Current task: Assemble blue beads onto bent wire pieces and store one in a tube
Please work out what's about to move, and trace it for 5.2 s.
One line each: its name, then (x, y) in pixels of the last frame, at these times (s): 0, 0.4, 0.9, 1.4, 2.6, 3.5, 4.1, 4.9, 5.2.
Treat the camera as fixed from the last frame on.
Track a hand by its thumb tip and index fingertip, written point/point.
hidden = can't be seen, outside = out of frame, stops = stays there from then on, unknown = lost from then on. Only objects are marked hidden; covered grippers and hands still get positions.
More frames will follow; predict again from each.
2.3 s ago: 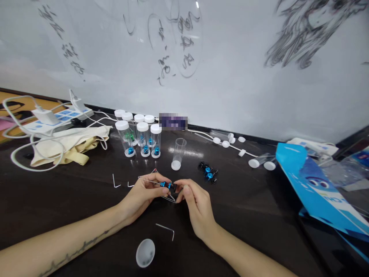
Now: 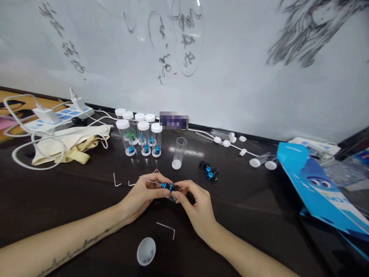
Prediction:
right hand: (175, 191)/(173, 189) (183, 187)/(175, 183) (186, 186)/(176, 182) (186, 186)/(175, 183) (174, 191)/(174, 191) (176, 190)/(175, 194) (176, 192)/(176, 194) (176, 191)/(177, 192) (178, 188)/(178, 198)

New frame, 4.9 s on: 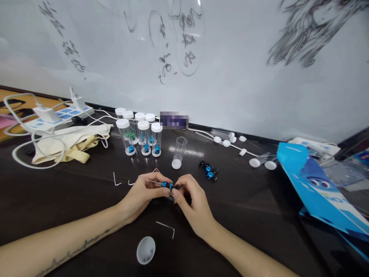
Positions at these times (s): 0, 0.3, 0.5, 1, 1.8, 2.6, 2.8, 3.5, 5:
right hand: (176, 190)/(177, 192) (177, 187)/(178, 198) (176, 190)/(177, 186) (178, 187)/(177, 192) (178, 185)/(177, 197) (180, 184)/(178, 198) (176, 187)/(174, 189) (183, 183)/(175, 186) (185, 184)/(175, 184)

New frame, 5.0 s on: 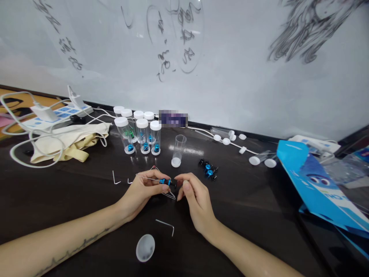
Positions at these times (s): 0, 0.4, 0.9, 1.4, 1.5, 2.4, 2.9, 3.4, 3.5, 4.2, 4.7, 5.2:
right hand: (184, 182)/(174, 182) (178, 183)/(177, 198) (177, 185)/(175, 193) (175, 189)/(175, 190) (176, 187)/(176, 194) (176, 185)/(175, 194) (175, 186)/(176, 195) (173, 189)/(175, 188) (173, 190)/(175, 186) (175, 185)/(175, 193) stops

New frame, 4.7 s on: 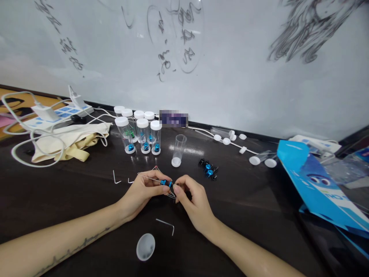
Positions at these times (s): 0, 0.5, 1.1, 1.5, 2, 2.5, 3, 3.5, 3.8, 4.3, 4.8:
right hand: (175, 186)/(175, 193) (176, 187)/(176, 192) (174, 187)/(175, 188) (177, 183)/(176, 200) (175, 186)/(174, 191) (175, 186)/(176, 192) (177, 183)/(176, 195) (176, 185)/(176, 192) (182, 181)/(176, 193) (184, 180)/(174, 185) (184, 180)/(173, 184)

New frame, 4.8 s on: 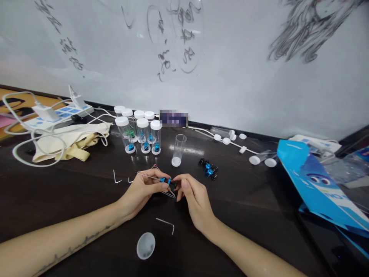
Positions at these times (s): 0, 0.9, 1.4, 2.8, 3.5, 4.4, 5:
bent wire piece with blue beads and black fittings: (166, 181) (169, 182) (172, 176) stops
left hand: (170, 185)/(169, 178) (173, 186)/(172, 179) (176, 180)/(174, 173) (173, 181)/(173, 173) (175, 184)/(175, 176) (174, 180)/(172, 173) (174, 181)/(173, 174)
right hand: (183, 179)/(173, 183) (185, 178)/(175, 183) (193, 171)/(179, 179) (180, 177)/(178, 179) (180, 176)/(179, 190) (186, 173)/(179, 178) (188, 172)/(179, 179)

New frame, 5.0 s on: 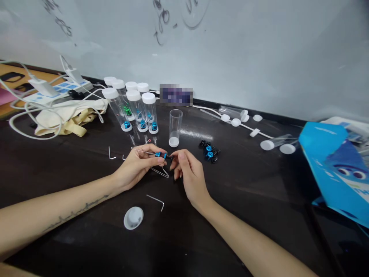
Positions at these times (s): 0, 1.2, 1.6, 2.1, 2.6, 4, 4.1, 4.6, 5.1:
right hand: (181, 152)/(171, 159) (182, 152)/(171, 158) (181, 152)/(171, 158) (181, 152)/(171, 157) (181, 152)/(171, 159) (182, 152)/(172, 157) (182, 152)/(172, 159) (171, 156)/(171, 170) (171, 158)/(170, 171)

